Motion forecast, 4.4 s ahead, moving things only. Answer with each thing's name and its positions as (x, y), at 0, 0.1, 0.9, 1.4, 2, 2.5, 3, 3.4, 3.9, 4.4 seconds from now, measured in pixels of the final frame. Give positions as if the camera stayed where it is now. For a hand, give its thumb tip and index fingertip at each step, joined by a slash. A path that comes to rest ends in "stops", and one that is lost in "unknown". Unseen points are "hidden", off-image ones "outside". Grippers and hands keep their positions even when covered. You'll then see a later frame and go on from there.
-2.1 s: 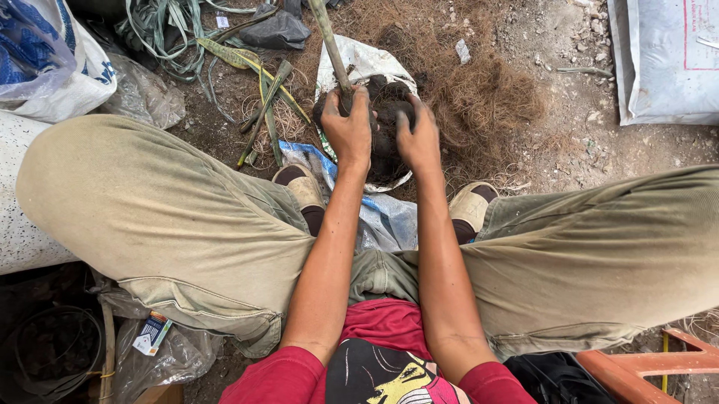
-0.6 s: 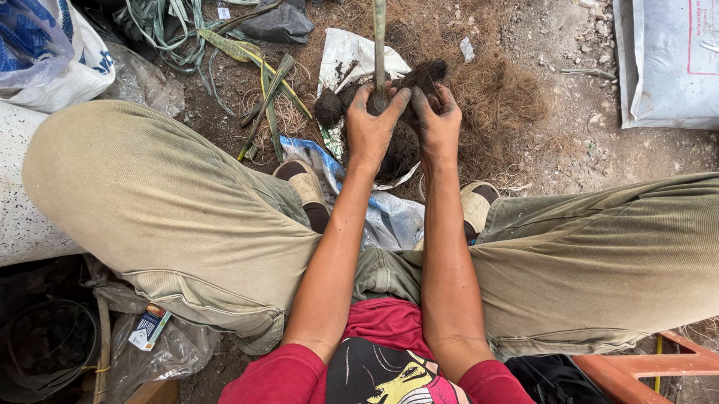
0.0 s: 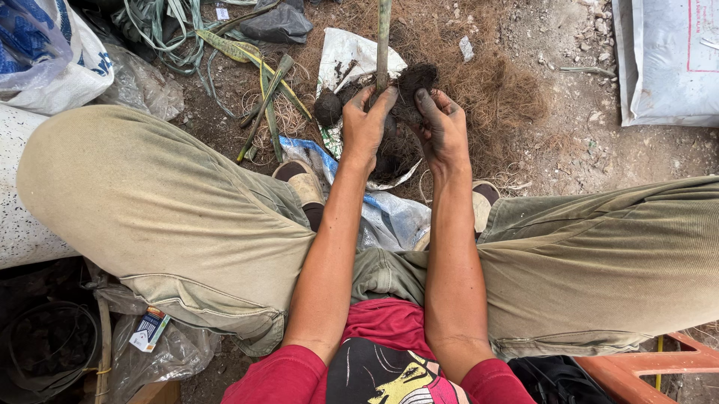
plant cutting with soil ball: (380, 94) (380, 95) (384, 100) (389, 97) (382, 98) (374, 94) (356, 88) (380, 91) (382, 89) (365, 97)
clump of dark fibrous soil: (417, 85) (418, 85) (433, 90) (432, 98) (421, 89) (440, 88) (388, 80) (422, 78) (424, 83) (438, 86)
left hand: (392, 93)/(396, 93) (393, 91)/(397, 92) (408, 92)/(403, 88) (408, 95)/(407, 88) (405, 93)/(399, 89) (393, 87)/(390, 83) (369, 73)/(366, 69) (396, 86)/(393, 82) (398, 87)/(395, 76) (384, 82)/(375, 81)
right hand: (421, 93)/(416, 91) (425, 91)/(421, 89) (430, 80)/(434, 79) (463, 78)/(442, 75) (450, 79)/(444, 76) (470, 87)/(452, 85) (395, 114)/(395, 107) (426, 82)/(421, 79) (439, 79)/(432, 74) (421, 87)/(452, 71)

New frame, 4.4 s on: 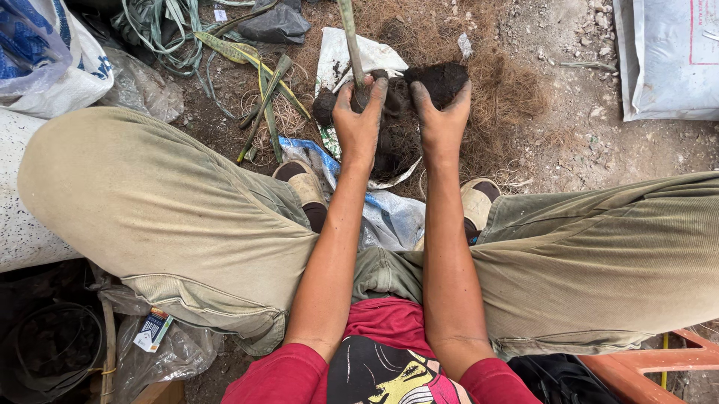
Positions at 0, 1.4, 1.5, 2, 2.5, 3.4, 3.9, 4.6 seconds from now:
plant cutting with soil ball: (363, 97) (368, 93) (371, 95) (391, 102) (381, 96) (386, 97) (384, 108) (397, 107)
left hand: (382, 81)/(372, 81) (332, 78)/(357, 59) (341, 77)/(360, 58) (369, 72)/(384, 58) (362, 72)/(379, 69) (341, 73)/(377, 72) (347, 78)/(369, 83) (350, 82)/(374, 77)
right hand: (418, 85)/(450, 69) (373, 105)/(383, 72) (373, 106)/(383, 75) (380, 111)/(391, 83) (388, 95)/(392, 69) (380, 93)/(405, 75) (406, 85)/(381, 83) (430, 81)/(400, 83)

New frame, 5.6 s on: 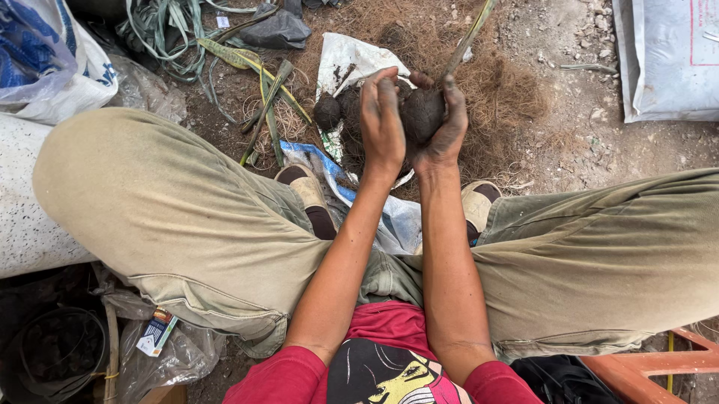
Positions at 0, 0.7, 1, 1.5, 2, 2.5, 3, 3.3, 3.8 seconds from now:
plant cutting with soil ball: (422, 113) (411, 115) (413, 113) (414, 115) (404, 111) (415, 119) (418, 117) (410, 114) (410, 115)
left hand: (382, 86)/(394, 74) (374, 83)/(387, 76) (407, 95)/(405, 74) (390, 79)/(398, 73) (363, 78)/(386, 76) (380, 95)/(397, 79) (370, 85)/(391, 83) stops
right hand: (448, 82)/(414, 80) (432, 85)/(412, 80) (425, 92)/(412, 86) (427, 88)/(415, 84) (422, 86)/(401, 88) (431, 82)/(421, 87) (440, 88)/(423, 84) (432, 76)/(408, 85) (430, 85)/(411, 82)

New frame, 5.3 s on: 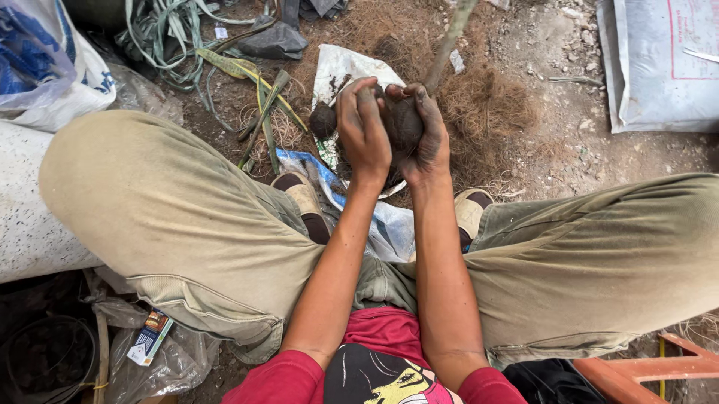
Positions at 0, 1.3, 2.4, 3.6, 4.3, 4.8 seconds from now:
plant cutting with soil ball: (404, 121) (369, 102) (343, 105) (349, 111) (352, 111) (362, 108)
clump of dark fibrous soil: hidden hidden (395, 114) (403, 106) stops
left hand: (362, 91)/(373, 81) (378, 86)/(377, 92) (349, 88)/(343, 85) (335, 87)/(340, 88) (323, 90)/(325, 82) (338, 87)/(341, 80)
right hand: (423, 96)/(408, 92) (433, 87)/(410, 79) (410, 106)/(407, 110) (407, 101)/(412, 93) (412, 95)/(420, 88) (400, 101)/(406, 92)

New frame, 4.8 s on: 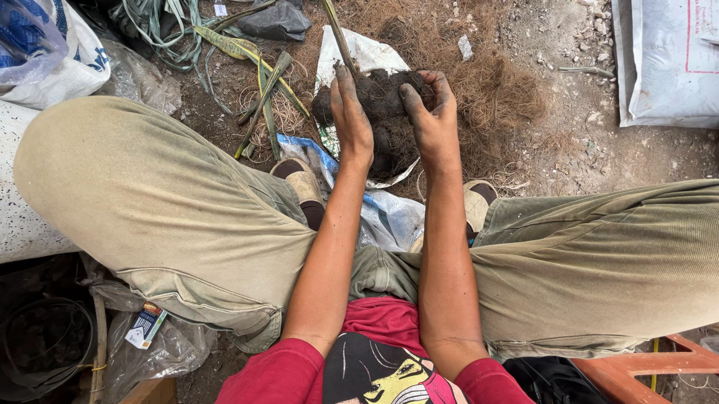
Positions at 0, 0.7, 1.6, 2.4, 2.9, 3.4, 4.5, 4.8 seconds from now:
plant cutting with soil ball: (364, 97) (362, 98) (371, 95) (383, 110) (370, 95) (370, 98) (383, 97) (388, 103)
clump of dark fibrous soil: (409, 92) (411, 91) (440, 80) (441, 87) (399, 93) hidden hidden hidden
left hand: (340, 74)/(343, 66) (347, 71)/(359, 75) (379, 78)/(379, 77) (392, 107)/(374, 100) (342, 75)/(363, 72) (336, 76)/(367, 75) (358, 69)/(391, 82) (353, 66)/(383, 79)
right hand: (404, 89)/(411, 79) (423, 82)/(420, 71) (451, 78)/(456, 78) (452, 84)/(447, 83) (404, 87)/(401, 90) (383, 91)/(384, 76) (391, 86)/(374, 82) (415, 81)/(379, 82)

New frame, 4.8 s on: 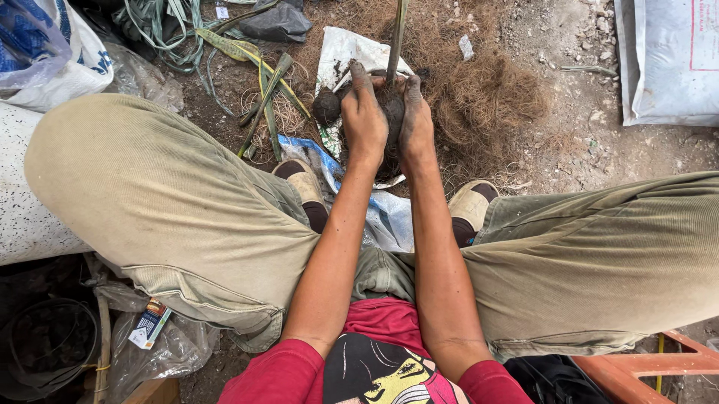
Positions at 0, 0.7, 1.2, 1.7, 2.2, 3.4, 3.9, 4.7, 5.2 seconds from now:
plant cutting with soil ball: (390, 105) (398, 100) (416, 112) (403, 107) (411, 110) (414, 116) (410, 105) (415, 106) (419, 107)
left hand: (356, 69)/(385, 82) (375, 78)/(392, 72) (391, 74)/(404, 62) (365, 73)/(381, 63) (416, 98)/(417, 67) (384, 83)/(389, 68) (385, 86)/(392, 63) (423, 93)/(415, 66) (425, 104)/(425, 77)
right hand: (416, 84)/(381, 84) (426, 80)/(392, 93) (431, 85)/(416, 81) (424, 91)/(401, 87) (425, 93)/(411, 78) (430, 91)/(420, 89) (433, 82)/(413, 70) (433, 90)/(424, 85) (437, 87)/(426, 82)

